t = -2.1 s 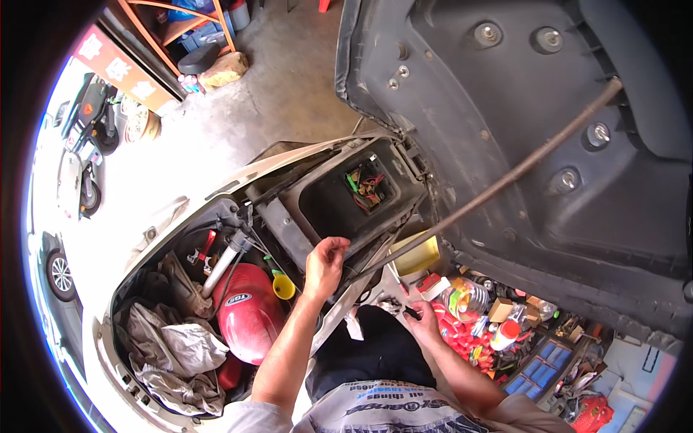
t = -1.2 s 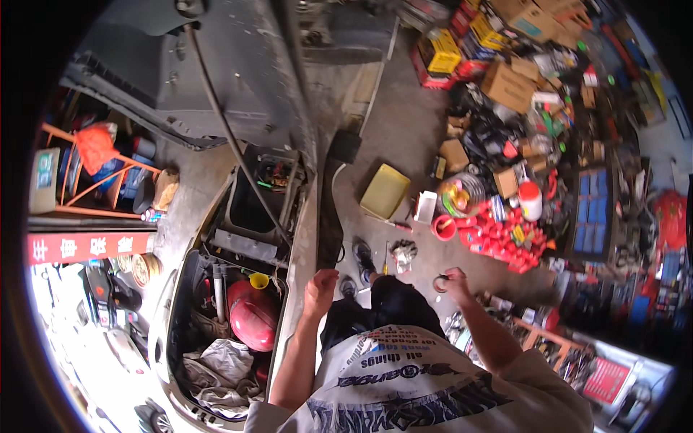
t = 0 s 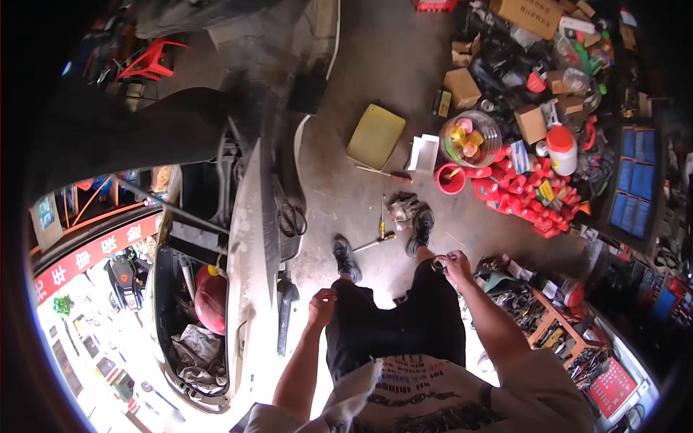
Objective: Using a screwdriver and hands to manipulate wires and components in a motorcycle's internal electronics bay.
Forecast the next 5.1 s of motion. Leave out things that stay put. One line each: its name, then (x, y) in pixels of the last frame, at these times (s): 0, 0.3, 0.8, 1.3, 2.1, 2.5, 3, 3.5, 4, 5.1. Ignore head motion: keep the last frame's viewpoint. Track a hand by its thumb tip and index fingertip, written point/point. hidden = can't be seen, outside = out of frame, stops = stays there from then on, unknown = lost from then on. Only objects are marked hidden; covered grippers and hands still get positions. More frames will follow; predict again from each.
black electrical tape roll: (439, 264) (426, 223) (406, 194) (400, 188) (400, 188) (400, 188) hidden hidden hidden hidden
yellow-handled screwdriver: (382, 222) (382, 222) (382, 222) (382, 222) (400, 228) (391, 243) (333, 256) (273, 241) (273, 230) (268, 174)
left hand: (337, 295)/(337, 292) (378, 233)/(376, 232) (390, 198)/(390, 194) (384, 197)/(382, 196) (365, 224)/(367, 226) (339, 213)/(345, 213) (267, 230)/(273, 228) (221, 208)/(227, 205) (234, 195)/(240, 194) (183, 221)/(191, 218)
right hand: (447, 258)/(450, 257) (432, 225)/(434, 221) (410, 197)/(414, 193) (392, 223)/(388, 220) (406, 235)/(406, 229) (404, 251)/(394, 237) (346, 261)/(327, 248) (270, 245)/(264, 229) (247, 213)/(239, 201) (229, 159)/(230, 147)

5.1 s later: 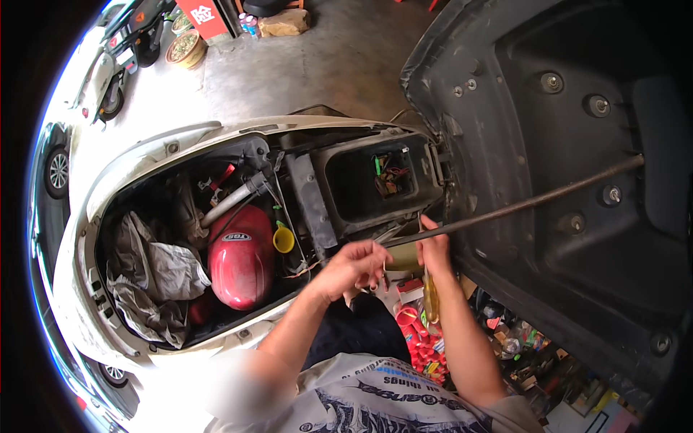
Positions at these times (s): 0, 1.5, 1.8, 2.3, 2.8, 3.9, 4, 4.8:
yellow-handled screwdriver: (429, 287) (424, 216) (424, 218) (425, 216) (425, 217) (421, 204) (420, 203) (430, 199)
left hand: (384, 253)/(388, 259) (398, 189)/(393, 191) (397, 190)/(394, 192) (395, 191)/(397, 191) stops
right hand: (420, 234)/(421, 217) (411, 193)/(409, 188) (411, 194)/(408, 189) (412, 193)/(409, 195) (407, 199)/(405, 198) (412, 198)/(412, 193) (411, 196)/(412, 193) (423, 209)/(430, 198)

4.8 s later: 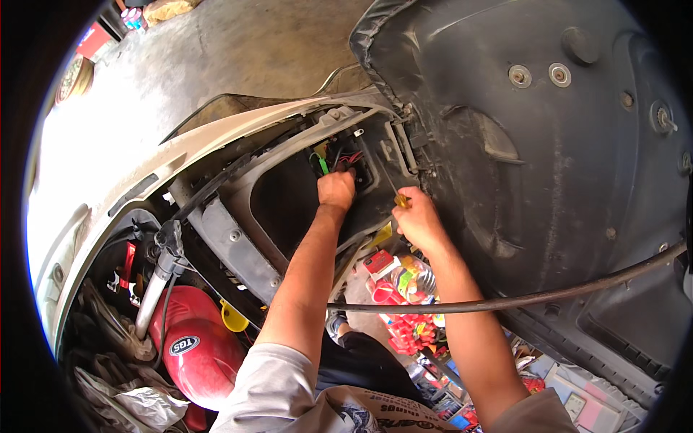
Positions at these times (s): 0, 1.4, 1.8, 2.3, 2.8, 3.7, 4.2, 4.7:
yellow-handled screwdriver: (398, 198) (393, 195) (388, 196) (391, 197) (390, 199) (390, 186) stops
right hand: (392, 213)/(396, 192) (405, 207)/(402, 194) (400, 208)/(393, 195) (400, 206)/(394, 193) (397, 211)/(390, 195) (398, 189)/(399, 179) (397, 187)/(404, 177) (390, 186)/(396, 182)

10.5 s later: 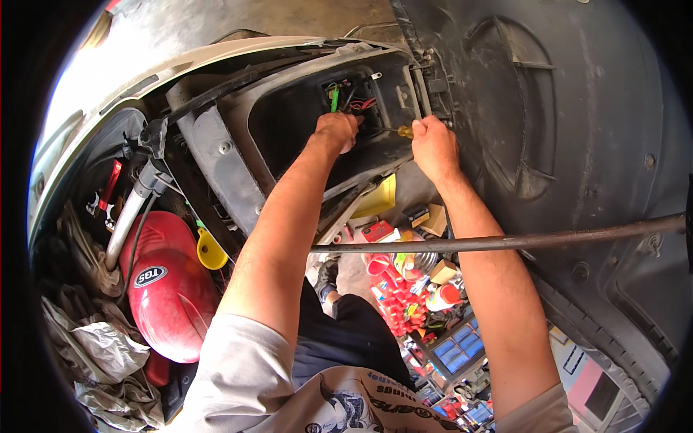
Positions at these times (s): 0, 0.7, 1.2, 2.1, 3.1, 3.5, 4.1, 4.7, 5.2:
yellow-handled screwdriver: (403, 131) (404, 132) (389, 142) (413, 135) (419, 134) (419, 137) (417, 133) (410, 137) (407, 136)
left hand: (347, 138)/(363, 118) (350, 139)/(363, 123) (348, 140)/(352, 129) (415, 152)/(398, 130) (416, 138)/(405, 123) (417, 132)/(409, 133) (409, 128)/(403, 134) (406, 130)/(399, 137) (397, 143)/(392, 137)
right hand: (417, 122)/(421, 128) (415, 126)/(420, 130) (394, 151)/(397, 143) (422, 137)/(425, 127) (424, 128)/(426, 122) (422, 127)/(425, 124) (417, 127)/(422, 123) (416, 126)/(422, 129) (418, 129)/(423, 133)

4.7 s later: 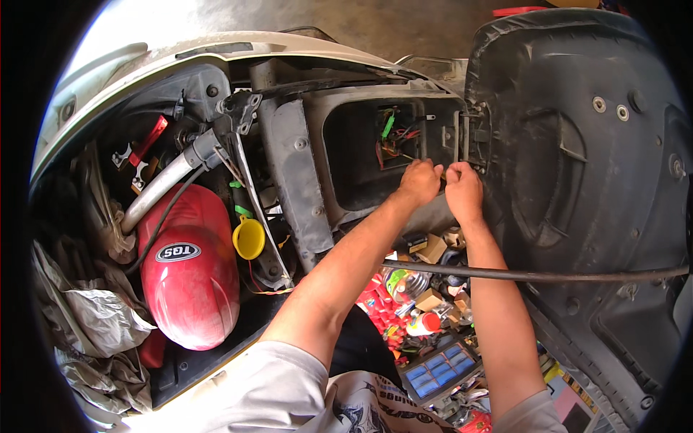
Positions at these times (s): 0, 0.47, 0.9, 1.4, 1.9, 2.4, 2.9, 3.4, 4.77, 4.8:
yellow-handled screwdriver: (442, 173) (440, 172) (435, 174) (438, 173) (435, 161) (435, 154) (441, 159) (434, 160) (436, 168) (439, 168)
left hand: (440, 166)/(430, 170) (428, 175)/(423, 169) (390, 169)/(392, 154) (384, 165)/(390, 150) (381, 164)/(390, 150) (384, 164)/(391, 149) stops
right hand: (452, 165)/(454, 168) (452, 168)/(454, 172) (444, 175)/(449, 174) (442, 182)/(446, 172) (440, 166)/(447, 159) (438, 155)/(445, 152) (444, 157)/(452, 155) (440, 164)/(448, 160) stops

